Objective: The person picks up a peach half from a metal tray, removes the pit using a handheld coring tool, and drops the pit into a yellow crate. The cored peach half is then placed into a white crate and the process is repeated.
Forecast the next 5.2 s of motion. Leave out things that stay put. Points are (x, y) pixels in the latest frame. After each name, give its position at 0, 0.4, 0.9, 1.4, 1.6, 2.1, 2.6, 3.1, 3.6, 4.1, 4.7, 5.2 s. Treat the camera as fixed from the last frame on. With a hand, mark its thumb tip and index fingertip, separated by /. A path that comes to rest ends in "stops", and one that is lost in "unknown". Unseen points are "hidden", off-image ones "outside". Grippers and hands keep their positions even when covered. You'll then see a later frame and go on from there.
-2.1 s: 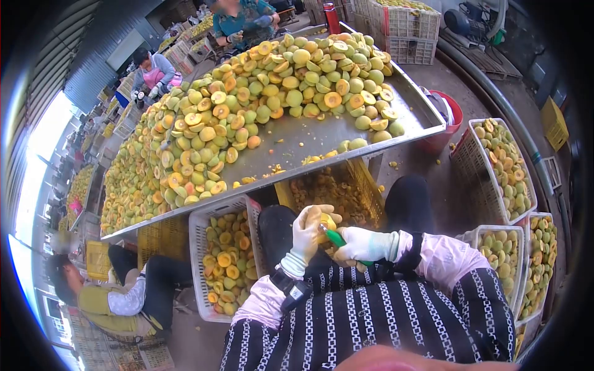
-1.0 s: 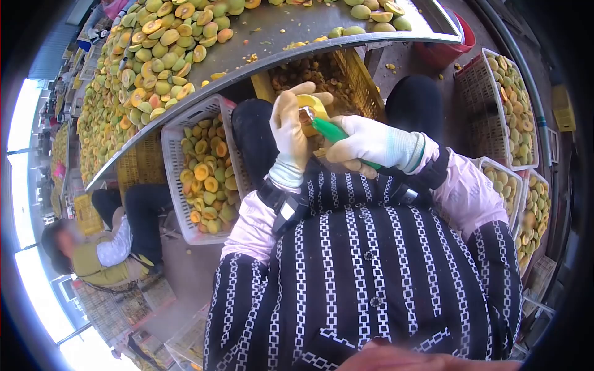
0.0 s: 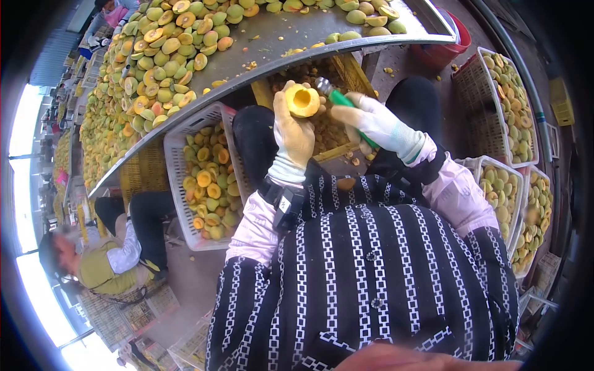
green-handled coring tool: (342, 101) (353, 87) (329, 96) (327, 95) (331, 95) (350, 89) (342, 128) (357, 103) (355, 101) (349, 102) (321, 123) (323, 132)
yellow peach half: (302, 100) (199, 168) hidden hidden hidden hidden hidden hidden hidden hidden hidden hidden
blushed yellow peach half: (225, 44) (225, 44) (225, 41) (244, 41) (244, 48) (260, 74) (306, 112) (282, 120) (284, 121) (287, 115) (297, 118) (276, 115)
left hand: (275, 94)/(293, 84) (191, 157)/(186, 150) (230, 36)/(216, 35) (250, 41)/(242, 35) (250, 41)/(240, 40) (237, 68)/(257, 54) (277, 95)/(308, 90) (257, 105)/(286, 104) (261, 107)/(288, 105) (257, 103)/(286, 93) (261, 107)/(293, 90) (243, 104)/(273, 93)
right hand: (334, 113)/(341, 119) (349, 96)/(356, 102) (330, 100)/(340, 99) (332, 102)/(340, 101) (334, 102)/(342, 100) (348, 102)/(344, 83) (350, 134)/(336, 109) (365, 112)/(349, 92) (360, 108)/(346, 91) (352, 111)/(344, 84) (329, 138)/(323, 106) (335, 143)/(319, 115)

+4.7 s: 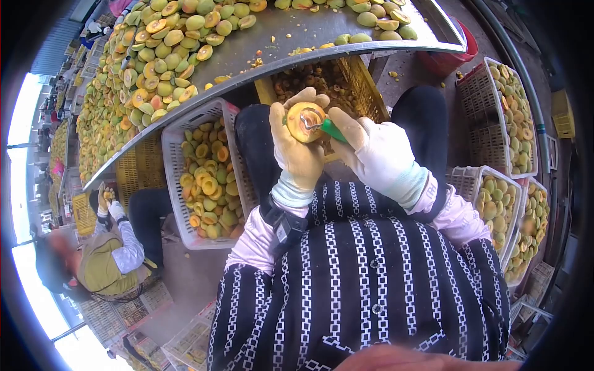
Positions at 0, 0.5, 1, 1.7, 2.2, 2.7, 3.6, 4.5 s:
green-handled coring tool: (332, 130) (333, 138) (348, 134) (330, 145) (325, 157) (321, 159) (328, 150) (342, 118)
blushed yellow peach half: (306, 122) (283, 118) (282, 120) (299, 133) (301, 142) (297, 138) (304, 140) (306, 124)
left hand: (270, 109)/(304, 92) (250, 104)/(282, 94) (257, 110)/(283, 94) (257, 113)/(306, 107) (257, 115)/(315, 118) (265, 101)/(312, 117) (287, 117)/(313, 122) (281, 114)/(303, 105)
right hand: (340, 145)/(336, 112) (344, 151)/(331, 121) (351, 146)/(342, 112) (340, 159)/(322, 132) (334, 172)/(317, 140) (332, 171)/(311, 142) (329, 170)/(334, 156) (336, 126)/(333, 140)

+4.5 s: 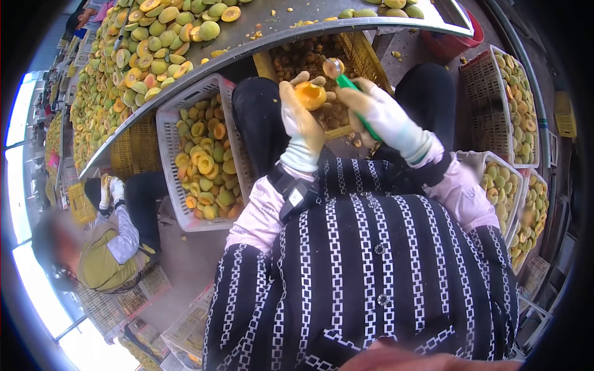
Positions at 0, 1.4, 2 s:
green-handled coring tool: (350, 88) (365, 92) (375, 87)
blushed yellow peach half: (310, 96) (310, 92) (239, 99)
left hand: (283, 84)/(306, 76) (321, 81)/(303, 66) (229, 89)/(231, 85)
right hand: (345, 96)/(340, 111) (371, 103)/(372, 91) (373, 96)/(376, 83)

